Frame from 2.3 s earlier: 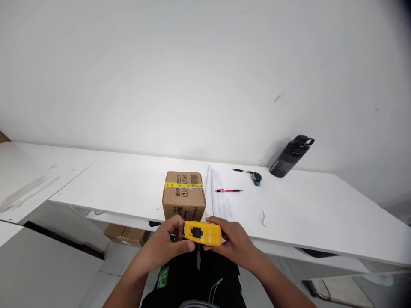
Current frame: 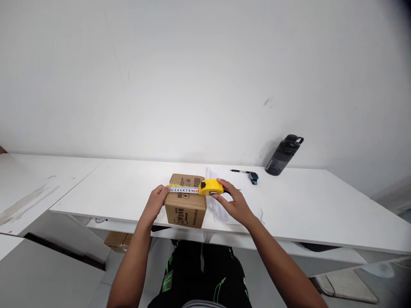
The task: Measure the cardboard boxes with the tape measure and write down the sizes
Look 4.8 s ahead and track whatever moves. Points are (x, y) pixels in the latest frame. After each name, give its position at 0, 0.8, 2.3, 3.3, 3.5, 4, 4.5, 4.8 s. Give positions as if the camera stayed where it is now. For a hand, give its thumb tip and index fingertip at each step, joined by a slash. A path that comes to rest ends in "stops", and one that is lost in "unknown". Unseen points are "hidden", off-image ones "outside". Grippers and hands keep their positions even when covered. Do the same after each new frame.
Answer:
small cardboard box with yellow tape: (186, 201) (188, 199) (186, 197) (185, 195) (184, 196) (178, 195) (179, 206) (176, 207)
yellow tape measure: (211, 187) (220, 188) (189, 224) (184, 216) (191, 215) (220, 195) (176, 188) (167, 192)
left hand: (170, 185)/(168, 194) (176, 185)/(176, 173) (207, 173)/(205, 175) (204, 176)/(199, 180) (200, 172)/(193, 179) (176, 160)/(180, 164) (157, 182)/(161, 182) (158, 203)/(155, 193)
right hand: (215, 196)/(217, 180) (224, 197)/(224, 180) (181, 228)/(185, 216) (174, 219)/(178, 207) (181, 217)/(186, 201) (222, 195)/(226, 182) (177, 198)/(176, 179) (169, 202)/(163, 185)

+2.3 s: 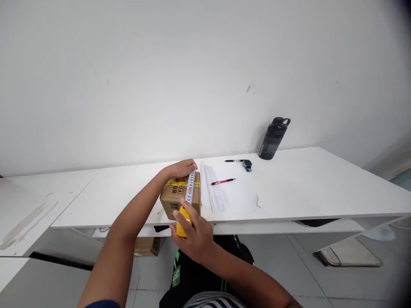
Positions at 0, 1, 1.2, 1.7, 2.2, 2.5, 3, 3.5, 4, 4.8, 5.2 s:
small cardboard box with yellow tape: (180, 195) (178, 193) (177, 195) (172, 195) (174, 205) (171, 207) (176, 210) (175, 203) (176, 199) stops
yellow tape measure: (183, 222) (178, 214) (185, 213) (211, 188) (168, 188) (161, 194) (162, 194) (189, 185) (205, 181) (204, 180) (202, 179)
left hand: (197, 169)/(196, 171) (195, 172)/(191, 177) (191, 169)/(185, 177) (166, 161)/(172, 164) (151, 185)/(156, 185) (153, 205)/(151, 196) (162, 209)/(155, 198) (161, 207)/(156, 197) (161, 204)/(156, 194) (162, 204)/(156, 193) (155, 190)/(156, 202)
right hand: (174, 226)/(175, 214) (167, 218)/(170, 206) (175, 215)/(176, 199) (212, 188)/(216, 175) (170, 198)/(167, 179) (163, 203)/(156, 187) (163, 200)/(150, 191) (192, 191)/(181, 182) (208, 185)/(198, 176) (206, 185)/(195, 177) (205, 183)/(193, 176)

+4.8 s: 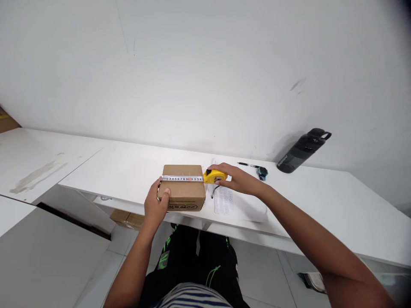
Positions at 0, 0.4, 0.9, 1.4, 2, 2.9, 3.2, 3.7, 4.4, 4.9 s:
small cardboard box with yellow tape: (182, 188) (182, 188) (182, 188) (182, 188) (182, 188) (180, 187) (179, 188) (181, 188) (173, 188) (173, 193)
yellow tape measure: (215, 176) (214, 174) (214, 176) (214, 175) (202, 182) (192, 201) (191, 200) (206, 202) (200, 178) (153, 171)
left hand: (166, 189)/(161, 177) (162, 174)/(160, 186) (164, 175)/(162, 172) (165, 175)/(163, 170) (160, 180)/(161, 178) (187, 157)/(184, 163) (187, 161)/(183, 168) (190, 171)/(188, 168) (145, 194)/(152, 177) (157, 183)/(145, 172)
right hand: (217, 182)/(206, 170) (216, 179)/(205, 169) (217, 181)/(206, 171) (216, 180)/(206, 169) (207, 185)/(194, 188) (186, 204)/(185, 190) (186, 203)/(182, 189) (201, 207)/(213, 191) (196, 184)/(204, 168) (151, 178)/(146, 165)

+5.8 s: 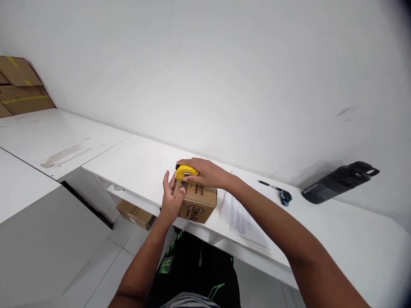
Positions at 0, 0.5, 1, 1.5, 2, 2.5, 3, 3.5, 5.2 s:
small cardboard box with yellow tape: (196, 199) (199, 202) (195, 188) stops
yellow tape measure: (186, 172) (191, 176) (211, 182) (224, 183) (235, 185) (233, 185) (232, 187) (226, 195) (180, 169)
left hand: (183, 186)/(168, 171) (181, 188)/(177, 175) (180, 180)/(181, 177) (181, 173)/(176, 171) (184, 173)/(180, 168) (184, 173)/(179, 168) (184, 173)/(179, 169) (184, 172)/(179, 169) (174, 165)/(183, 169)
right hand: (186, 178)/(177, 166) (190, 184)/(180, 174) (211, 189)/(200, 176) (225, 191)/(213, 178) (238, 192)/(227, 177) (234, 192)/(223, 178) (232, 196)/(228, 180) (220, 201)/(228, 190) (179, 174)/(175, 162)

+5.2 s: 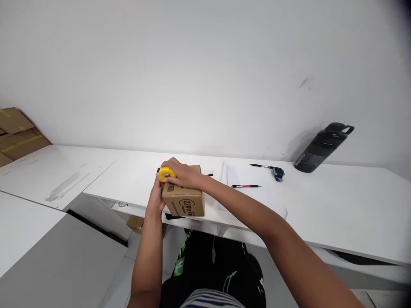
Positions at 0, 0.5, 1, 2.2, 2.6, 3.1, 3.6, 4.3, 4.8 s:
yellow tape measure: (166, 174) (180, 199) (247, 227) (242, 224) stops
red pen: (246, 187) (246, 187) (246, 187) (274, 197) (269, 203) (270, 202) (271, 202) stops
left hand: (161, 171)/(171, 172) (175, 207)/(171, 194) (226, 276)/(232, 247) (247, 241)/(243, 211) stops
right hand: (166, 178)/(160, 169) (178, 220)/(163, 204) unknown

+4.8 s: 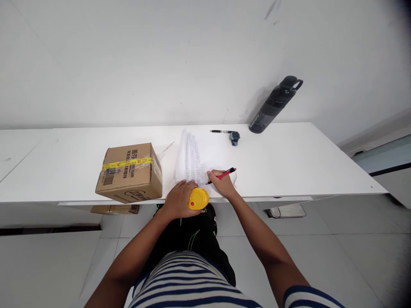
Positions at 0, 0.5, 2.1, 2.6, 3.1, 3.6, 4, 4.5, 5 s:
small cardboard box with yellow tape: (130, 173) (130, 173) (130, 173) (130, 173) (130, 173) (130, 173) (120, 184) (126, 191) (143, 191)
yellow tape measure: (198, 198) (191, 212) (159, 160) (156, 174) (119, 228) (122, 207) (138, 218) (117, 175) (98, 175)
red pen: (223, 175) (211, 177) (164, 191) stops
left hand: (202, 214)/(199, 187) (199, 237)/(193, 199) (105, 168)/(103, 179) (83, 164)/(85, 174) (120, 142)/(115, 147) (124, 150)/(121, 158) (128, 205)/(141, 178) (112, 214)/(83, 186) (124, 208)/(97, 181)
right hand: (208, 171)/(213, 182) (208, 173)/(211, 164) (155, 169)/(163, 145) (150, 187)/(156, 169) (94, 241)/(100, 216) (88, 231)/(106, 189) (132, 216)/(136, 203) (103, 192)/(113, 165) (92, 189)/(96, 173)

